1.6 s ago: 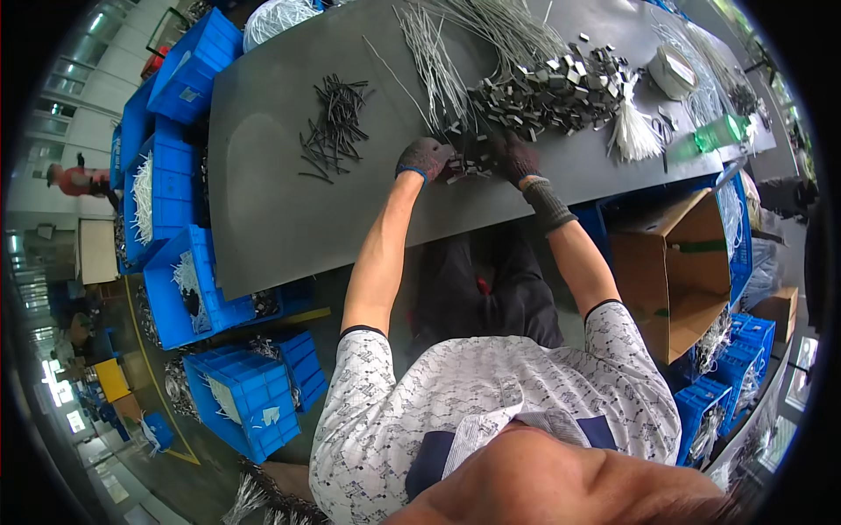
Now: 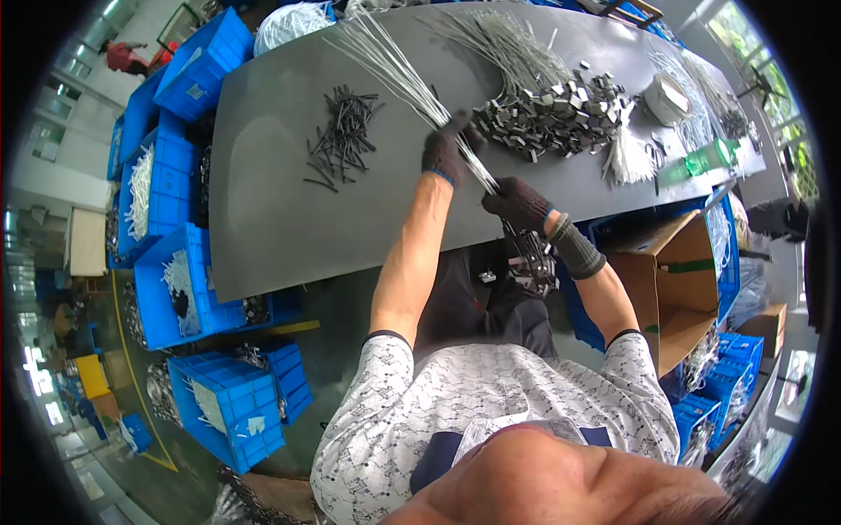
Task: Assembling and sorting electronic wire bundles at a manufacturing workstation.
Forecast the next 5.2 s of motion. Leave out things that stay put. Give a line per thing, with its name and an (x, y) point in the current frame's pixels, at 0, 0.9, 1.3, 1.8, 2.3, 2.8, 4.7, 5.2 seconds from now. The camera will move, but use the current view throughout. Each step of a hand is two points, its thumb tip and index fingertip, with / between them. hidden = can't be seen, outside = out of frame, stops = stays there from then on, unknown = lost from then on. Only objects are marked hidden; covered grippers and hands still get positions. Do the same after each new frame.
bundle of wires with metal connectors: (473, 160) (408, 107) (412, 108) (391, 106) (388, 113) (411, 117) (416, 124) (422, 115)
white cable tie: hidden hidden hidden hidden hidden (600, 179) hidden (561, 186)
left hand: (465, 114)/(467, 117) (396, 72)/(433, 72) (398, 73)/(433, 68) (409, 73)/(408, 78) (405, 80)/(405, 83) (429, 74)/(427, 80) (430, 90)/(429, 96) (437, 91)/(436, 94)
right hand: (488, 204)/(492, 202) (457, 141)/(458, 120) (446, 108)/(442, 95) (515, 111)/(507, 113) (496, 155)/(491, 153) (590, 189)/(595, 188) (591, 172)/(593, 173) (561, 202)/(559, 201)

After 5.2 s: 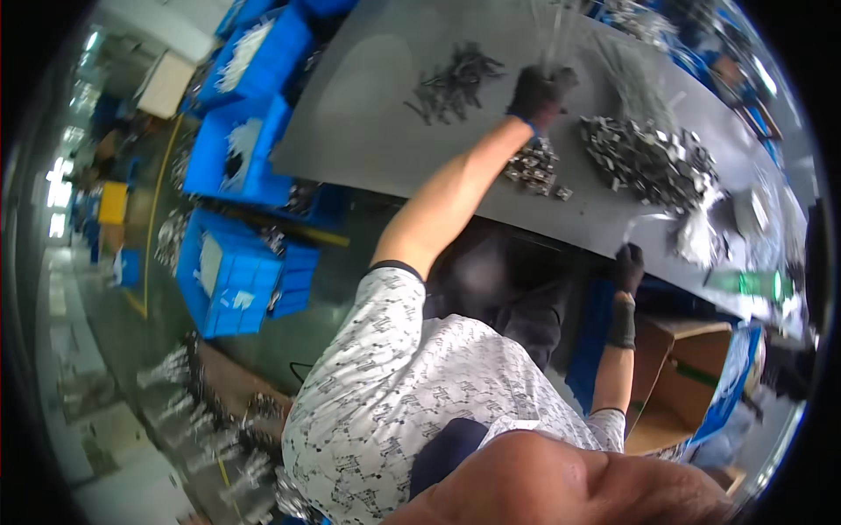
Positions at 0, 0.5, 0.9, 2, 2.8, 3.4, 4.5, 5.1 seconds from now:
bundle of wires with metal connectors: (545, 92) (570, 105) (564, 104) (568, 110) (574, 95) (575, 95) (572, 99) (570, 107)
white cable tie: (631, 230) (606, 187) (558, 123) (576, 123) (600, 73) (540, 63) (506, 58) (512, 77)
left hand: (567, 79)/(564, 82) (597, 103)/(604, 103) (595, 102)/(573, 116) (554, 99)/(552, 102) (596, 89)/(595, 95) (580, 100)/(582, 89) (566, 105)/(577, 99) (576, 108)/(576, 102)
right hand: (623, 243)/(622, 242) (594, 118)/(586, 112) (527, 160)/(533, 152) (590, 153)/(581, 159) (604, 117)/(597, 109) (591, 109)/(576, 100) (599, 107)/(592, 112) (587, 117)/(573, 107)

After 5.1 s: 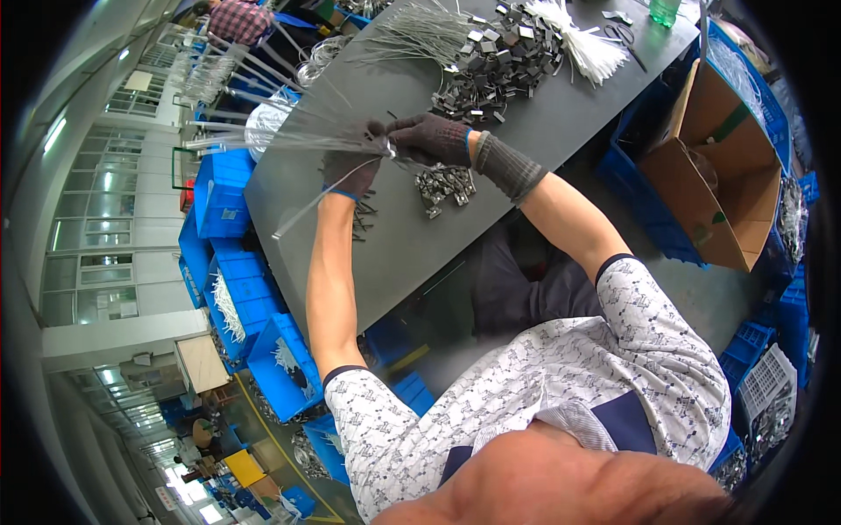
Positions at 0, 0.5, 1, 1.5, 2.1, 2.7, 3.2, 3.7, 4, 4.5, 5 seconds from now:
bundle of wires with metal connectors: (384, 146) (391, 145) (375, 164) (253, 284) (229, 322) (211, 362) (204, 329) (201, 232) (232, 215) (223, 217) (223, 217)
white cable tie: (335, 184) (331, 167) hidden hidden hidden hidden hidden hidden (234, 213) (217, 216) (217, 216)
short black sleeve: hidden hidden hidden hidden (398, 249) (430, 223) (409, 190) (407, 187) stops
left hand: (388, 140)/(385, 135) (374, 154)/(383, 160) (352, 131)/(359, 130) (177, 258)/(196, 254) (166, 338)/(175, 333) (184, 363)/(187, 361) (169, 333)/(173, 333) (178, 225)/(188, 222) (224, 209)/(226, 216) (308, 204)/(307, 204) (409, 124)/(407, 129)
right hand: (396, 138)/(385, 143) (410, 135)/(411, 130) (433, 202)/(417, 183) (565, 468)/(536, 471) (418, 358)/(395, 350) (450, 234)/(434, 227) (425, 193)/(424, 188) (427, 192)/(425, 186) (432, 192)/(430, 186) (425, 195)/(424, 190) (424, 198)/(422, 194)

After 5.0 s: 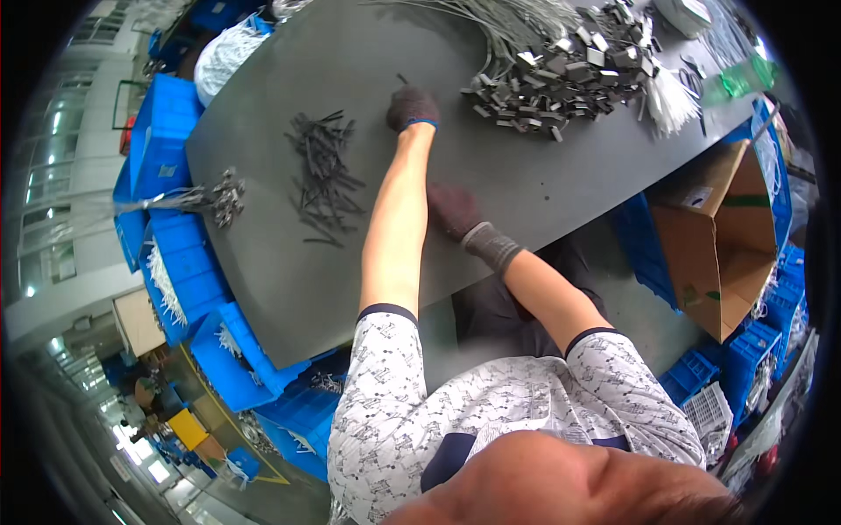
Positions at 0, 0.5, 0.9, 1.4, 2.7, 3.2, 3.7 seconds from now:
short black sleeve: (405, 83) (388, 148) (416, 232) (429, 229) (417, 174) (554, 206) (568, 267)
white wire with metal connector: hidden hidden hidden hidden (570, 290) (597, 274) (551, 238)
left hand: (429, 95)/(422, 99) (400, 163)/(399, 168) (432, 232)/(430, 233) (446, 226)/(440, 224) (458, 164)/(462, 163) (555, 195)/(558, 203) (578, 265)/(569, 262)
right hand: (432, 201)/(430, 193) (424, 189)/(424, 184) (514, 157)/(517, 142) (533, 148)/(534, 135) (626, 300)/(623, 290) (615, 297)/(612, 288) (570, 271)/(570, 250)

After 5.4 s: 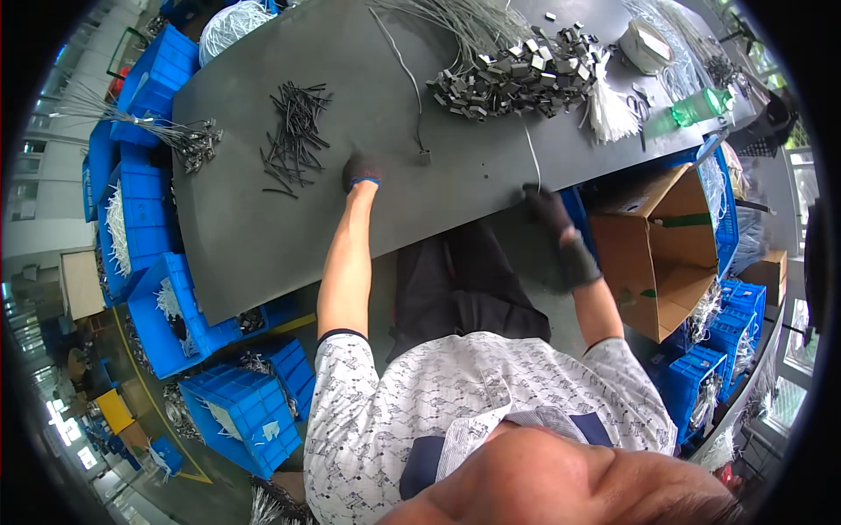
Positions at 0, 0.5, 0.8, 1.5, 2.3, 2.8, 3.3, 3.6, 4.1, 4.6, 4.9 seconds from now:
short black sleeve: (355, 148) (435, 153) (366, 134) (507, 190) (444, 140) stops
white wire with metal connector: (534, 155) (531, 204) (486, 228) (496, 108) (420, 79) stops
white wire with metal connector: hidden hidden hidden hidden hidden (541, 158) (536, 228) (531, 199) (494, 219) (482, 115) (426, 90)
short black sleeve: hidden hidden hidden hidden hidden hidden hidden (375, 155) (360, 119) (518, 189) (460, 151)
left hand: (370, 166)/(367, 170) (453, 161)/(451, 161) (404, 130)/(407, 131) (512, 216)/(512, 214) (297, 179)/(290, 193) (324, 177)/(319, 182) (331, 181)/(334, 188) (396, 152)/(398, 152) (392, 120)/(393, 120) (523, 206)/(524, 211) (468, 172)/(467, 178)
right hand: (527, 190)/(524, 187) (542, 314)/(541, 311) (543, 297)/(543, 294) (518, 221)/(528, 200) (487, 133)/(498, 128) (527, 204)/(524, 198) (552, 334)/(550, 331) (552, 298)/(550, 295) (545, 293)/(544, 288) (527, 191)/(515, 192) (481, 152)/(481, 152)

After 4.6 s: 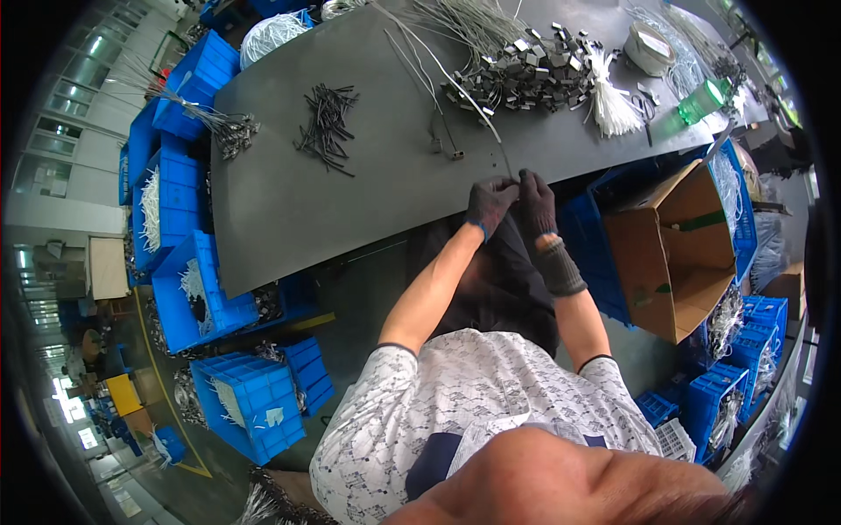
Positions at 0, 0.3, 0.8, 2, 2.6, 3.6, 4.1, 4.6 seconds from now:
white wire with metal connector: (463, 92) (421, 81) (407, 74) stops
short black sleeve: (506, 160) (455, 134) (434, 127) stops
white wire with metal connector: hidden hidden hidden (531, 200) (484, 184) (415, 69) stops
short black sleeve: hidden hidden (331, 162) (372, 165) (366, 103) (442, 114) stops
white wire with metal connector: hidden hidden hidden hidden hidden hidden (500, 120) (554, 193)
left hand: (518, 185)/(520, 191) (469, 160)/(469, 167) (348, 169)/(341, 179) (391, 176)/(393, 175) (404, 112)/(407, 112) (411, 146)/(407, 152) (333, 169)/(327, 175) (353, 174)/(351, 178)
right hand: (523, 174)/(514, 177) (478, 139)/(481, 143) (482, 140)/(480, 135) (564, 321)/(564, 319) (555, 291)/(554, 289) (483, 126)/(489, 126) (494, 135)/(490, 139) (562, 300)/(561, 296)

